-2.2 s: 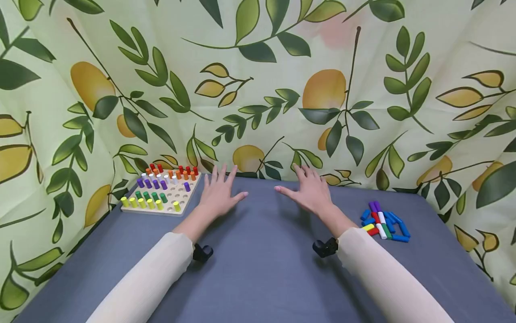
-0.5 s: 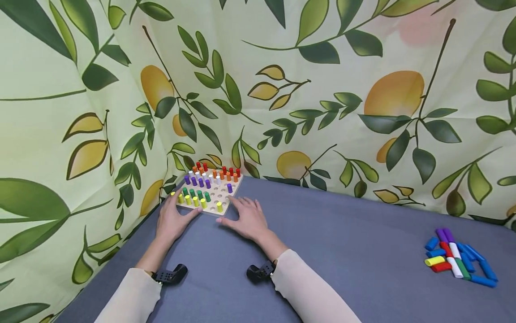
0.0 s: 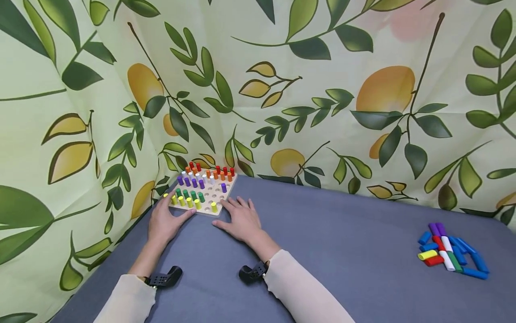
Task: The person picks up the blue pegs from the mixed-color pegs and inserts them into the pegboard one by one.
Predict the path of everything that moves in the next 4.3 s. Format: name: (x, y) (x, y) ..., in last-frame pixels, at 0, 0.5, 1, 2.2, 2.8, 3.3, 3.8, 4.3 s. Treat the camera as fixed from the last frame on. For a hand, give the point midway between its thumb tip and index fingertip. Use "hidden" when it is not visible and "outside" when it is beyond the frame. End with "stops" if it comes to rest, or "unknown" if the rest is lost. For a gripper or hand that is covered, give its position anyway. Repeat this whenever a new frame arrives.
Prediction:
wooden pegboard with colored pegs: (202, 190) (206, 192) (213, 194) (248, 204) (283, 210) (323, 215) (334, 215) (345, 217)
left hand: (183, 201) (186, 203) (193, 206) (227, 218) (264, 226) (296, 226) (307, 224) (317, 227)
right hand: (218, 212) (221, 213) (227, 216) (267, 229) (310, 234) (354, 239) (371, 242) (383, 243)

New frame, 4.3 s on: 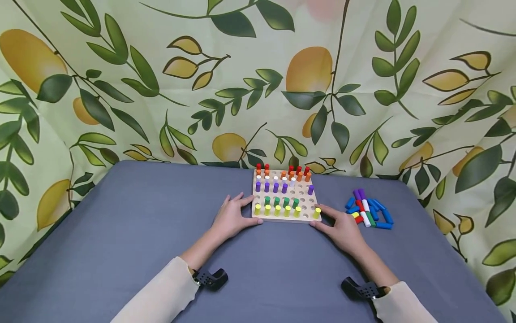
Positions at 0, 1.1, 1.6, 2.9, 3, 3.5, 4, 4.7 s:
blue peg: (351, 203) (351, 203) (347, 206) (341, 201) (334, 197) (318, 189) (315, 196) (312, 198)
right hand: (318, 215) (352, 204) (348, 207) (345, 194) (339, 188) (325, 180) (322, 188) (317, 192)

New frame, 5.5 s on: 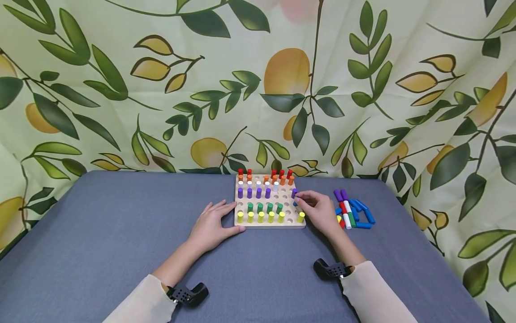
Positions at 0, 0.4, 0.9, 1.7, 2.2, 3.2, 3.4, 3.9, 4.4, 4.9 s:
blue peg: (339, 212) (339, 212) (339, 212) (327, 210) (324, 202) (311, 188) (300, 182) (289, 186) (288, 192) (288, 197)
right hand: (299, 199) (323, 194) (337, 205) (328, 210) (326, 203) (311, 184) (302, 180) (290, 184) (292, 191) (290, 195)

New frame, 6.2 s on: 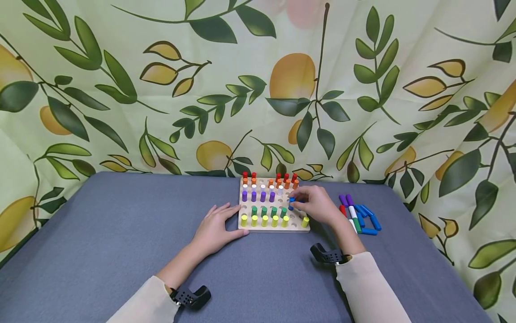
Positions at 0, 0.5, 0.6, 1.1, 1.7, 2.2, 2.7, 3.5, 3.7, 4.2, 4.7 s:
blue peg: (367, 210) (367, 210) (367, 210) (367, 210) hidden hidden hidden (365, 205) (365, 203) (366, 199) (358, 187)
right hand: (293, 204) (292, 206) (292, 206) (294, 204) (328, 187) (360, 196) (373, 203) (371, 204) (373, 202) (372, 197) (361, 183)

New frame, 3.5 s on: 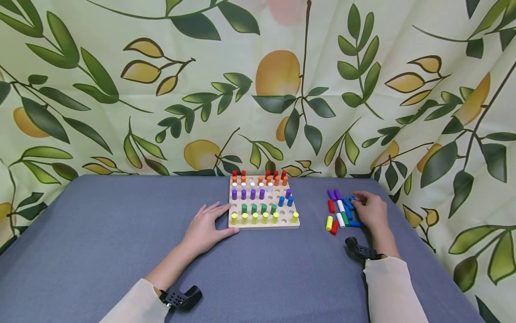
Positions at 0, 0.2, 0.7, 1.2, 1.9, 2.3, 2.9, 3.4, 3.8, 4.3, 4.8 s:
blue peg: (352, 199) (352, 197) (353, 193) (344, 182) (325, 173) (313, 165) (285, 172) (276, 182) (273, 189) (273, 192) (272, 195)
right hand: (358, 198) (359, 195) (358, 191) (348, 177) (327, 168) (314, 160) (286, 168) (278, 180) (275, 187) (274, 191) (274, 194)

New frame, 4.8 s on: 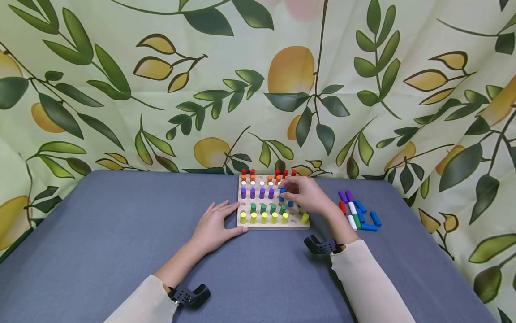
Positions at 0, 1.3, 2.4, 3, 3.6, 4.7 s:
right hand: (283, 194) (283, 200) (288, 199) (329, 180) (362, 193) (368, 202)

